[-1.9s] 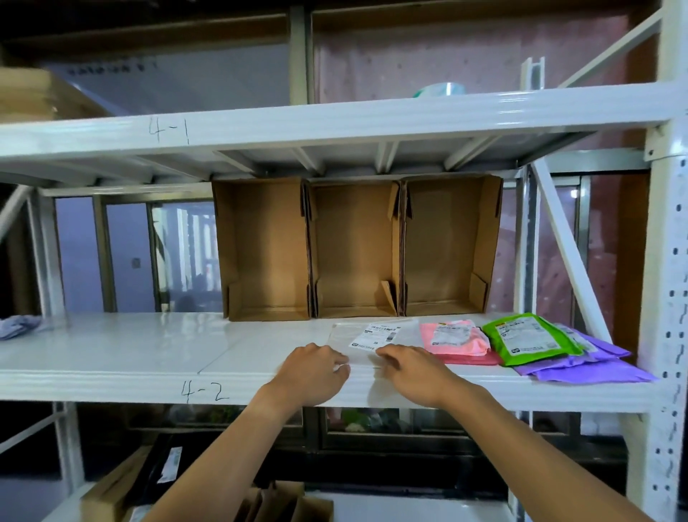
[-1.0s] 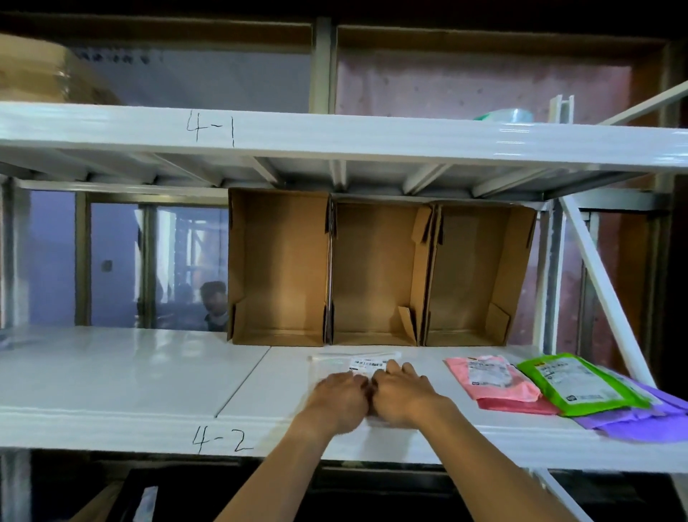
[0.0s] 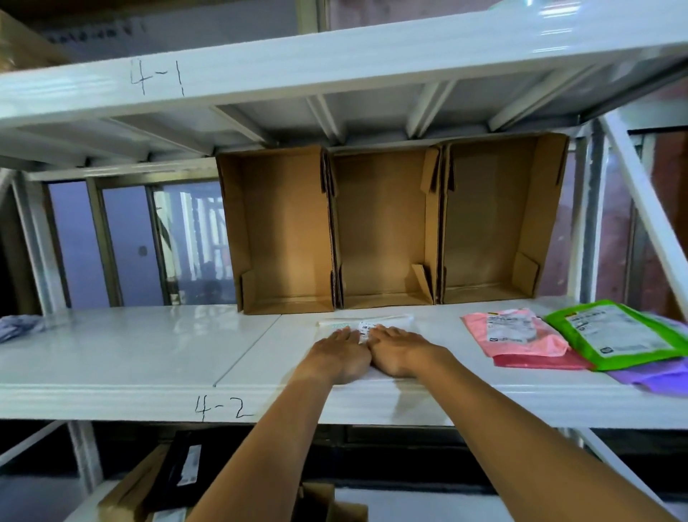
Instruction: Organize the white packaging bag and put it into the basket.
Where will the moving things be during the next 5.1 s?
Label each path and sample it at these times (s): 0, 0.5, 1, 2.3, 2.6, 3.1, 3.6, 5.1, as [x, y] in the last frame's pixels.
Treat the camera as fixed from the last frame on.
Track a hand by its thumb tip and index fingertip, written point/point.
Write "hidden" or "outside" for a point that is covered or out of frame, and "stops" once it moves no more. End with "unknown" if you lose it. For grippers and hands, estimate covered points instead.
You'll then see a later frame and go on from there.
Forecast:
white padded mailer bag: [365, 335] [364, 329] [367, 330] [376, 338] [386, 341] [366, 345] [365, 346] [371, 343]
left hand: [363, 348]/[357, 328] [360, 334]/[353, 328] [367, 333]/[360, 320] [365, 329]/[348, 319] [367, 329]/[355, 327] [349, 357]/[337, 343] [343, 363]/[342, 340] [356, 352]/[346, 331]
right hand: [364, 352]/[366, 333] [369, 334]/[372, 325] [369, 336]/[374, 311] [370, 352]/[382, 332] [376, 363]/[383, 339] [379, 360]/[386, 341] [382, 363]/[381, 345] [378, 357]/[387, 344]

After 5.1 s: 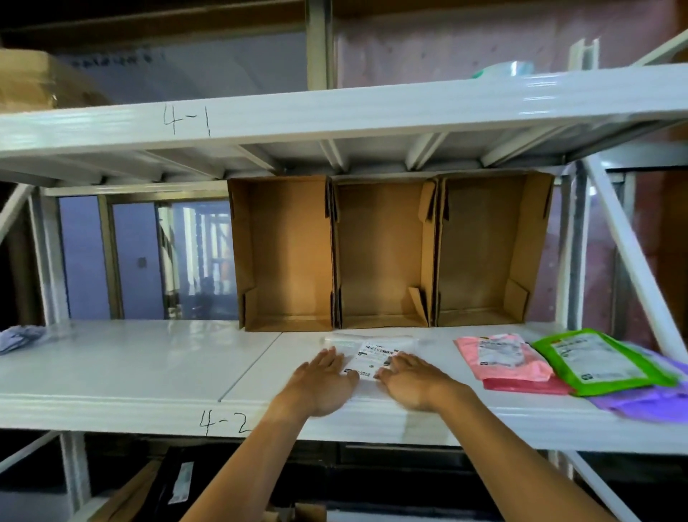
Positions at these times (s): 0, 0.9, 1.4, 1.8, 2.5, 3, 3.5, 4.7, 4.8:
white padded mailer bag: [368, 363] [372, 423] outside outside outside outside outside outside outside
left hand: [354, 372]/[344, 350] [341, 385]/[331, 378] outside outside outside outside outside outside outside
right hand: [374, 377]/[383, 364] [421, 427]/[417, 394] outside outside outside outside outside outside outside

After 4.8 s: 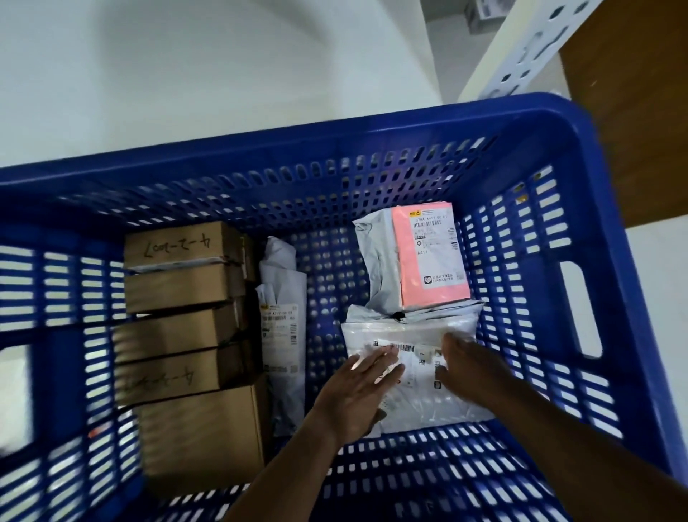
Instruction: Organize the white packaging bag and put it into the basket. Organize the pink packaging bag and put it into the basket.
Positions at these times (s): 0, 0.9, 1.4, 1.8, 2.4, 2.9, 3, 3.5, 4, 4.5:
white padded mailer bag: [415, 377] [417, 400] stops
left hand: [382, 409]/[400, 363] [201, 457]/[235, 374] unknown
right hand: [437, 365]/[443, 348] [262, 329]/[296, 300] unknown

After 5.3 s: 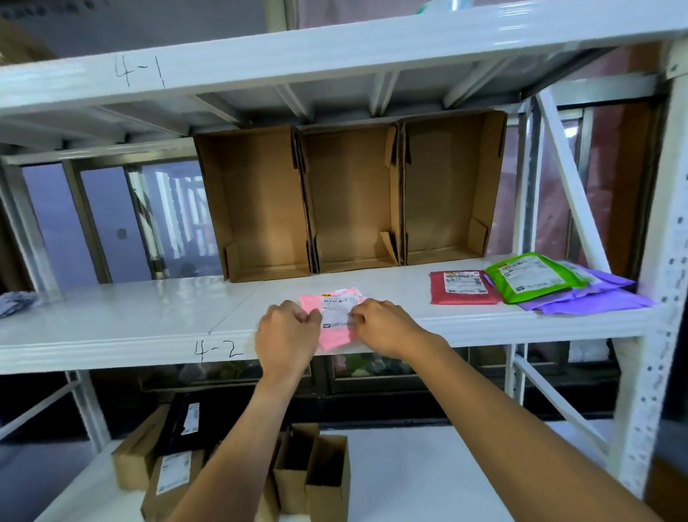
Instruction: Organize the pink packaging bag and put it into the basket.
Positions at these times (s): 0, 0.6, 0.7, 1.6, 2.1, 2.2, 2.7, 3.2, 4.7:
pink mailer bag: [334, 317] [373, 370] [382, 391] outside outside outside outside outside outside
left hand: [312, 308]/[310, 322] [355, 381]/[358, 371] [364, 402]/[369, 393] outside outside outside outside outside outside
right hand: [351, 318]/[352, 321] [408, 381]/[417, 359] [419, 412]/[412, 402] outside outside outside outside outside outside

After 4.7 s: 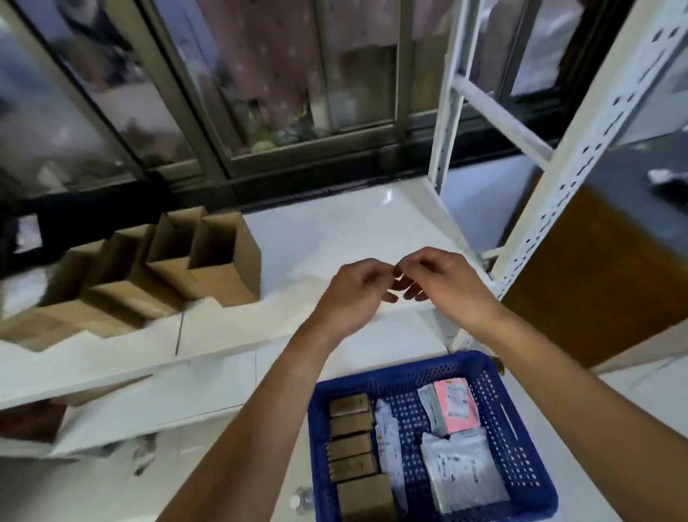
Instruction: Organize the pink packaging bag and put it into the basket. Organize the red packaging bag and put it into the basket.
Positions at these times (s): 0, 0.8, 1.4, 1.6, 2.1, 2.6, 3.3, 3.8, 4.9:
left hand: [386, 276]/[401, 276] outside outside outside outside outside outside outside outside
right hand: [404, 264]/[397, 271] outside outside outside outside outside outside outside outside

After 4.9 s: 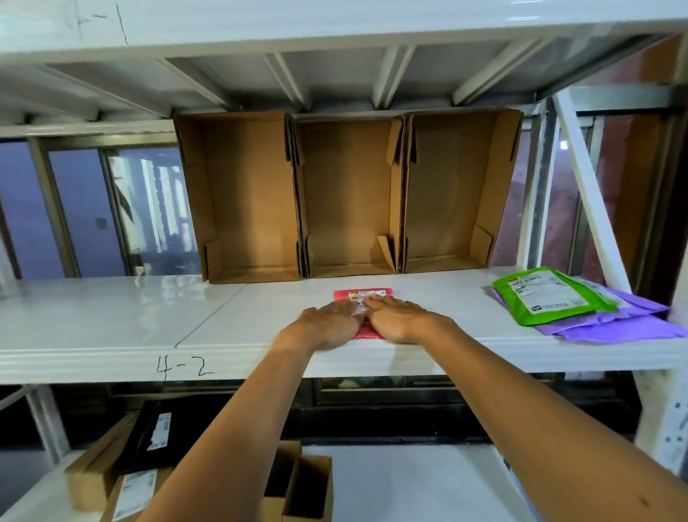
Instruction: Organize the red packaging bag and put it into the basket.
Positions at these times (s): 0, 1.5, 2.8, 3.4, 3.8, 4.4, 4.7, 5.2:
red mailer bag: [364, 310] [391, 349] outside outside outside outside outside outside
left hand: [367, 315]/[357, 301] [363, 327]/[352, 331] outside outside outside outside outside outside
right hand: [364, 314]/[364, 297] [420, 350]/[412, 337] outside outside outside outside outside outside

